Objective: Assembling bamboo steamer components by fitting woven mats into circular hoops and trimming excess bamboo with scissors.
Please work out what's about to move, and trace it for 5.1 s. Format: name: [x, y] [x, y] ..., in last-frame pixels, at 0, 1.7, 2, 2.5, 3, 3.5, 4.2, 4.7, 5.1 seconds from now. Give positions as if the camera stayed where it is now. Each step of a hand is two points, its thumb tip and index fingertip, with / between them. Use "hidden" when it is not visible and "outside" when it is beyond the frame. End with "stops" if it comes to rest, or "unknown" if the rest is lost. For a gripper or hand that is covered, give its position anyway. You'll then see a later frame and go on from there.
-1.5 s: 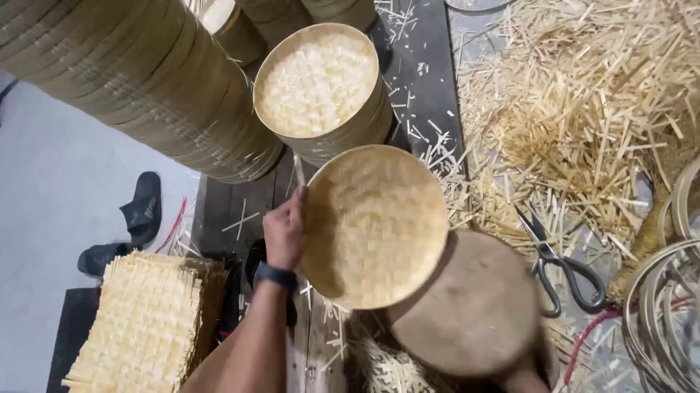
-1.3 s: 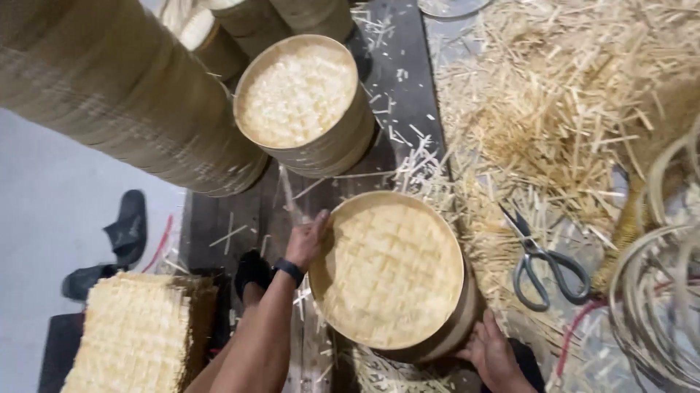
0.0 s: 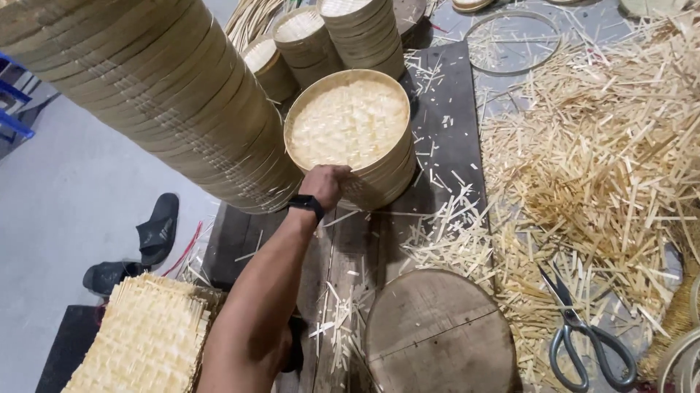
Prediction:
square woven bamboo mat: [144, 344] [108, 279] [376, 323] [442, 335] [439, 332] [434, 333] [437, 329] [442, 363] [442, 363]
thin bamboo hoop: hidden hidden hidden hidden hidden hidden hidden outside [536, 290]
left hand: [349, 175]/[349, 173] [120, 299]/[123, 302] outside [366, 318]/[352, 312] [376, 332]/[371, 340] [367, 326]/[350, 321] [420, 376]/[429, 322] [465, 334]/[448, 296] [396, 278]/[417, 283]

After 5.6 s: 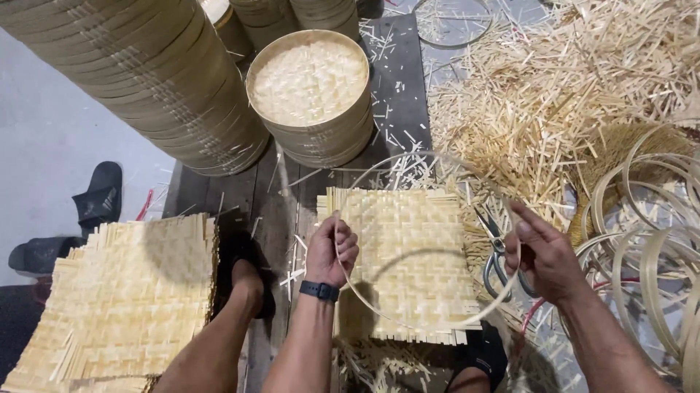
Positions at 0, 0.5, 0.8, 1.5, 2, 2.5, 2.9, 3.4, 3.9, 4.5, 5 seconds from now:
square woven bamboo mat: [400, 264] [400, 264] [400, 264] [400, 264] [400, 264] [397, 242] [399, 235] [398, 264] [394, 270] [345, 256] [417, 247]
thin bamboo hoop: [427, 240] [416, 248] [399, 247] [393, 258] [393, 259] [400, 262] [402, 265] [398, 282] [393, 279] [346, 260] [418, 249]
left hand: [333, 214]/[336, 229] [327, 204]/[332, 222] [328, 235]/[325, 230] [328, 254]/[324, 246] [329, 254]/[325, 247] [362, 214]/[361, 200] [380, 194]/[382, 191] [381, 199]/[379, 207] [354, 207]/[352, 215] [254, 260]/[251, 258] [353, 245]/[360, 256]
right hand: [518, 226]/[505, 209] [498, 230]/[495, 211] [467, 246]/[470, 234] [453, 253]/[457, 249] [453, 255]/[458, 252] [383, 301]/[394, 259] [377, 258]/[379, 241] [411, 202]/[414, 206] [430, 212]/[431, 226] [464, 228]/[477, 240] unknown

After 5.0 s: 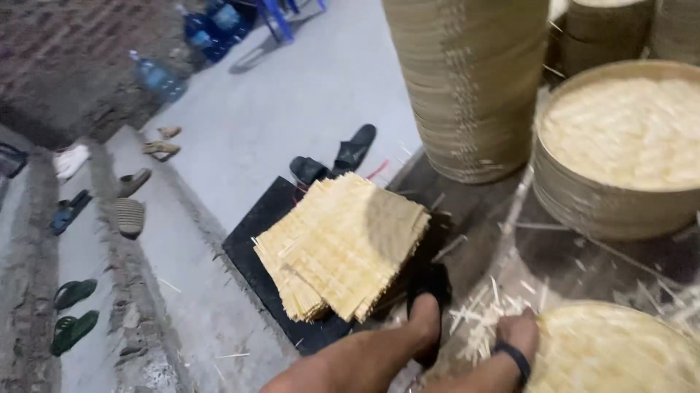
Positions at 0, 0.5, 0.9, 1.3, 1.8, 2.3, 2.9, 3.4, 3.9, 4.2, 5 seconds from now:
round wooden mold: hidden outside [567, 390] [556, 363] [559, 368] [552, 376] [546, 373] [544, 370] [547, 383] [549, 373] [547, 383]
square woven bamboo mat: [612, 366] outside [576, 392] [566, 367] [567, 373] [559, 378] [552, 374] [549, 372] [553, 385] [556, 375] [554, 384]
thin bamboo hoop: [612, 369] outside [572, 392] [561, 364] [564, 371] [558, 378] [552, 374] [549, 373] [553, 386] [555, 378] [554, 386]
left hand: [520, 307]/[521, 323] [500, 289]/[517, 311] [638, 391]/[572, 326] outside/[617, 362] outside/[618, 376] outside outside/[568, 364] outside/[569, 386] outside outside/[575, 367] outside/[589, 373]

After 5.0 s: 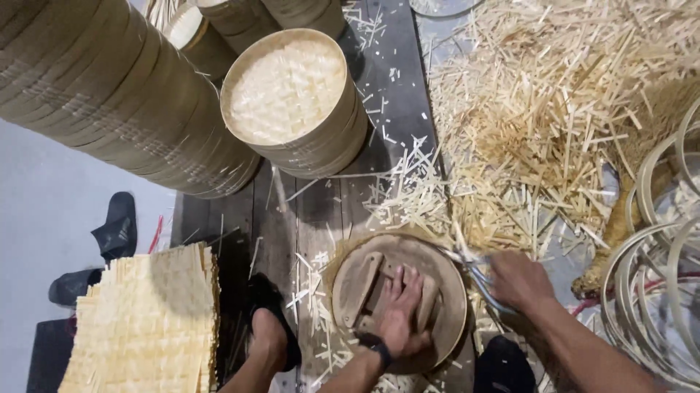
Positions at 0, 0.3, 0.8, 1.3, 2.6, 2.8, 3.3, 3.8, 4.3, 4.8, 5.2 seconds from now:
round wooden mold: [398, 300] [398, 296] [398, 298] [397, 296] [403, 300] [399, 301] [399, 303] [402, 308] [406, 309] stops
thin bamboo hoop: [399, 301] [399, 297] [399, 299] [398, 297] [404, 302] [400, 301] [400, 305] [404, 310] [410, 310] stops
large metal scissors: [470, 265] [470, 269] [461, 259] [455, 251] [461, 259] [492, 271] [478, 263] [475, 260] [490, 240] [540, 238] [540, 238]
left hand: [427, 332]/[416, 271] [426, 334]/[423, 276] [425, 334]/[424, 275] [442, 289]/[392, 273] [418, 333]/[420, 293] [404, 331]/[418, 297] [398, 332]/[420, 312] [394, 343]/[421, 332] [406, 346]/[415, 332] [440, 245]/[435, 238] [405, 237]/[393, 239]
right hand: [488, 277]/[490, 260] [478, 286]/[497, 268] [477, 277]/[483, 255] [464, 272]/[478, 248] [473, 268]/[492, 255] [499, 278]/[505, 270] [492, 279]/[500, 269] [491, 275]/[495, 259] [502, 252]/[495, 245] [468, 296]/[473, 297] [467, 301]/[473, 304]

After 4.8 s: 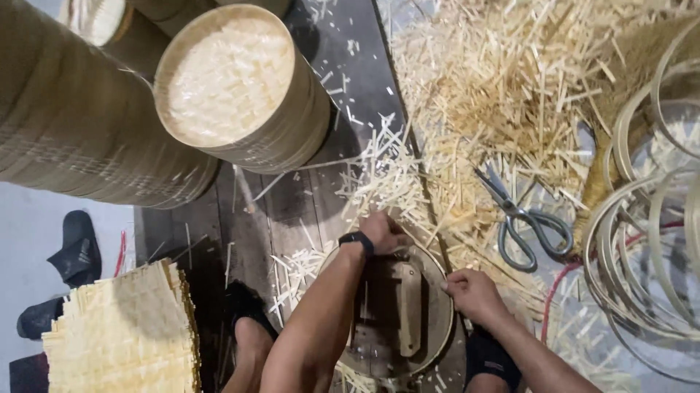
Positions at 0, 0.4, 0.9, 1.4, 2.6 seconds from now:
round wooden mold: [387, 308] [387, 308] [385, 307] [390, 284] [427, 288]
thin bamboo hoop: [387, 309] [384, 305] [383, 311] [385, 293] [380, 274]
left hand: [409, 240]/[405, 232] [374, 234]/[362, 237] [332, 262]/[328, 265] [333, 316]/[329, 321] [355, 301]/[348, 270]
right hand: [443, 287]/[449, 287] [443, 292]/[449, 294] [443, 311]/[455, 308] [450, 293]/[459, 287] [484, 266]/[444, 253]

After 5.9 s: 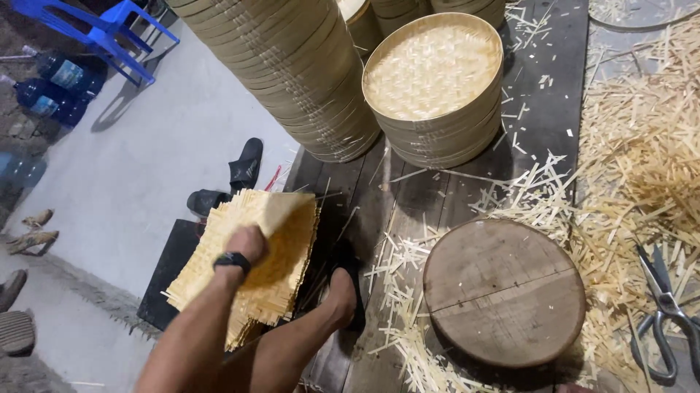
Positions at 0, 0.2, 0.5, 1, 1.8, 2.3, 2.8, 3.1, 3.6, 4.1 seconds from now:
square woven bamboo mat: [273, 224] [301, 188] [518, 322] [506, 301] [531, 295] [495, 292] [499, 301] [496, 298] [499, 322] [499, 322]
thin bamboo hoop: hidden hidden hidden hidden hidden hidden outside outside outside [556, 308]
left hand: [265, 239]/[261, 243] [304, 224]/[300, 224] outside/[463, 378] [424, 277]/[418, 275] [469, 321]/[469, 327] [434, 286]/[417, 256] [464, 342]/[478, 286] [458, 338]/[475, 285] [499, 293]/[494, 258] [431, 240]/[437, 255]

